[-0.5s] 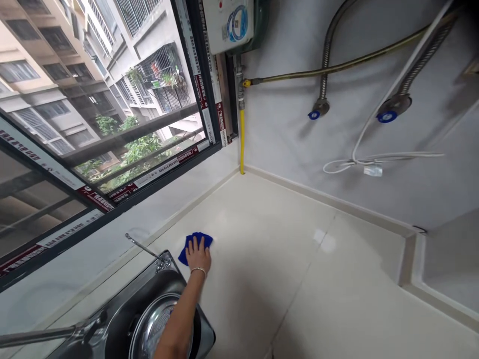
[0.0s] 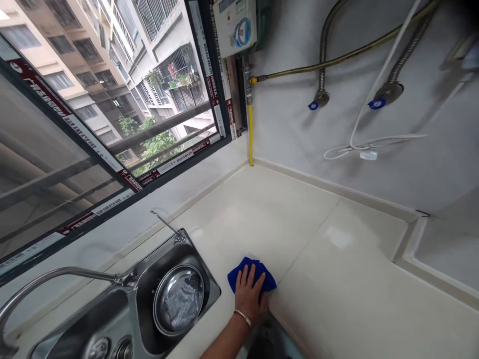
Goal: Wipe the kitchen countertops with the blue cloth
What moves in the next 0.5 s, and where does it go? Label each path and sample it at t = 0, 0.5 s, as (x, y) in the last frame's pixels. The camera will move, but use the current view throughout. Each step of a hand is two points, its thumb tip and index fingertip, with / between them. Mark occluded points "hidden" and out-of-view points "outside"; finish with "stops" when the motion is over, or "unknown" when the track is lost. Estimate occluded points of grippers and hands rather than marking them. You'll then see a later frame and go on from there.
blue cloth: (251, 276) (256, 302)
left hand: (261, 295)/(264, 273) (269, 325)/(272, 300)

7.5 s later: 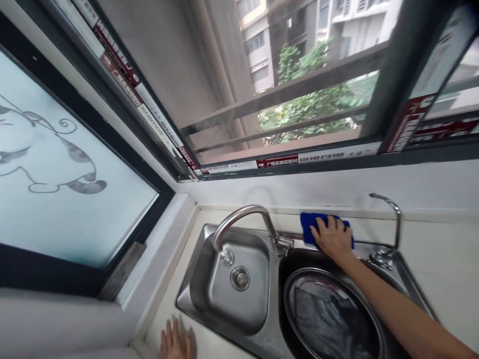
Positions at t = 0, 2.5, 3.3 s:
blue cloth: (326, 229) (269, 219) (252, 219)
left hand: (185, 332)/(178, 316) (192, 264)/(190, 254) (192, 264)/(190, 254)
right hand: (314, 226)/(319, 218) (262, 216)/(263, 218) (254, 225)/(249, 220)

